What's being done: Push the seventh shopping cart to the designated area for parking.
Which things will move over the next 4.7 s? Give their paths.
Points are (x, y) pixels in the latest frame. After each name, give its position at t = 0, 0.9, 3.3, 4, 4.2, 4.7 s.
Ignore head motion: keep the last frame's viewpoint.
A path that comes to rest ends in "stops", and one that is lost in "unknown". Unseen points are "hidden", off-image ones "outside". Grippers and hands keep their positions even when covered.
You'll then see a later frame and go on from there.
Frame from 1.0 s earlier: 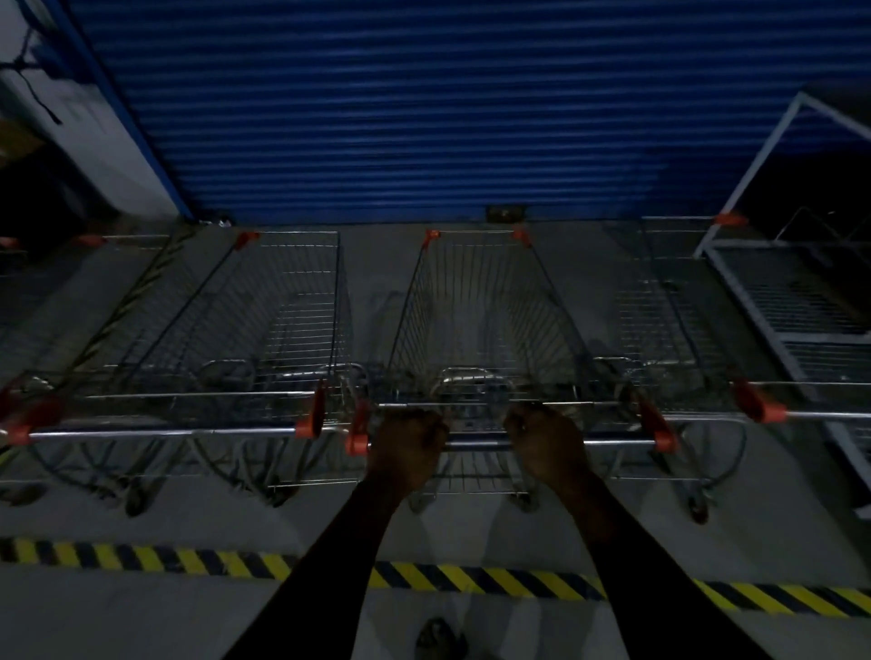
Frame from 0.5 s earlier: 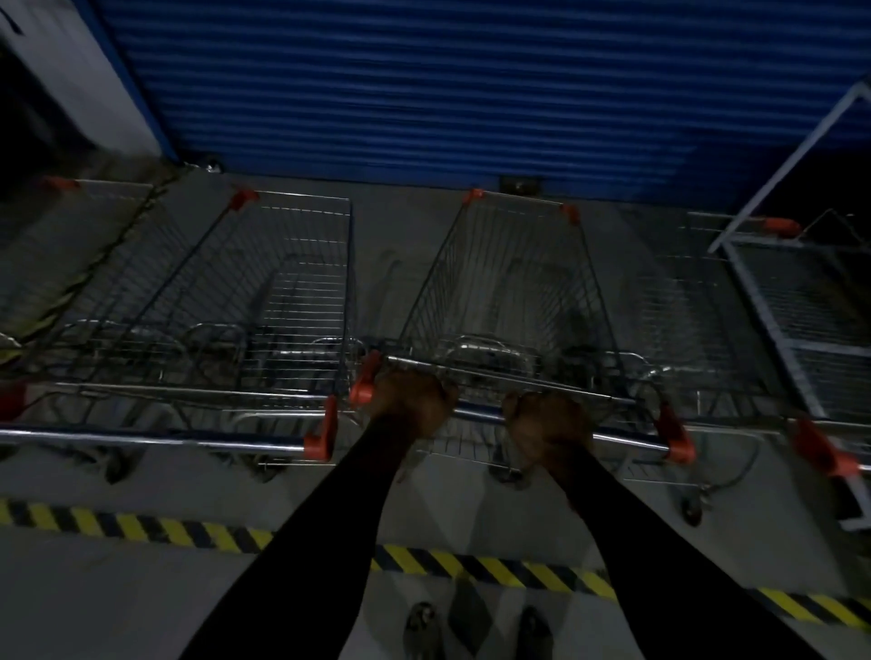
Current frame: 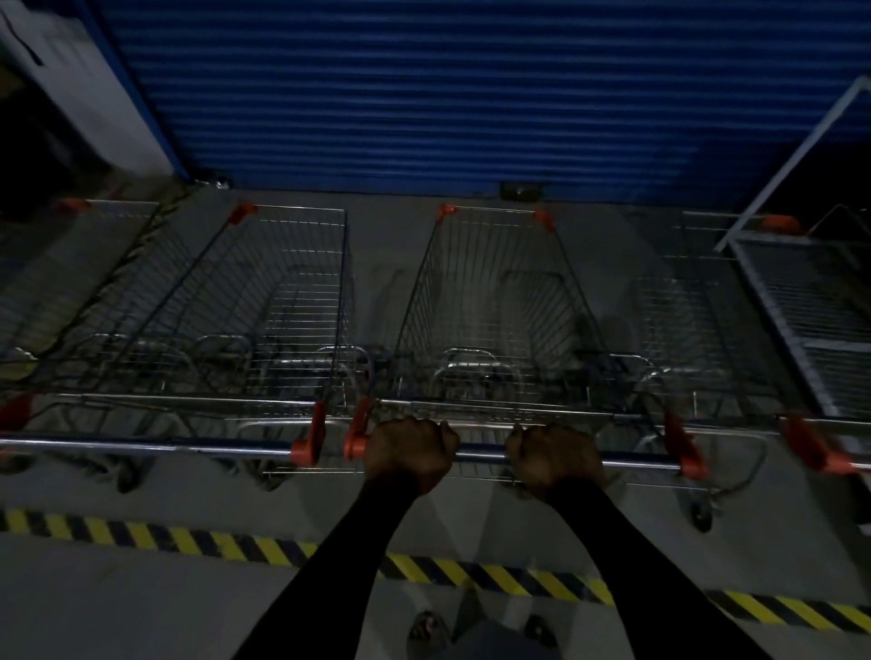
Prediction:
wire shopping cart with two red front corners: (497, 337) (494, 334) (437, 327) stops

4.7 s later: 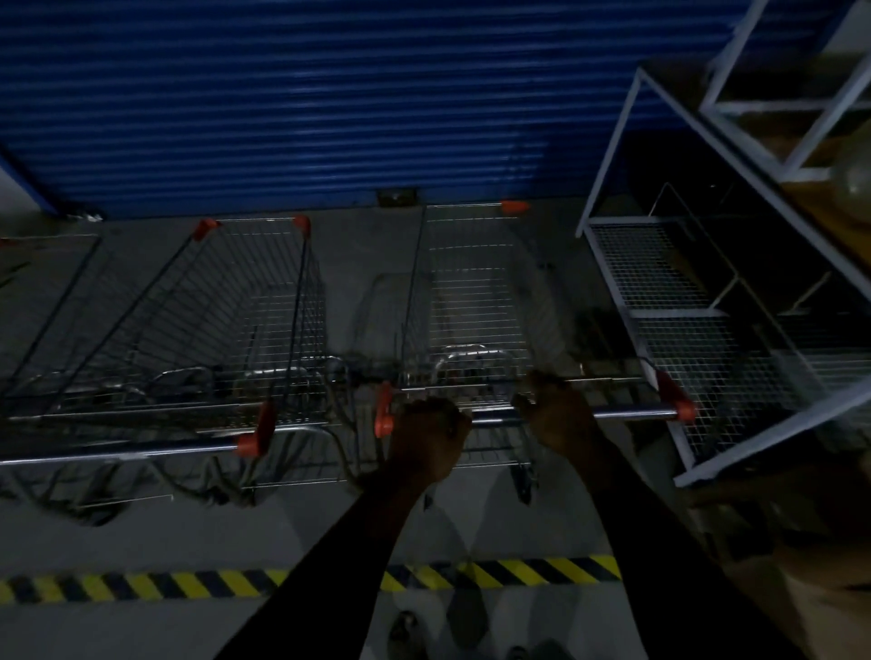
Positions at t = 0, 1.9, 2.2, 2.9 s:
wire shopping cart with one red front corner: (487, 324) hidden (426, 330) (431, 331)

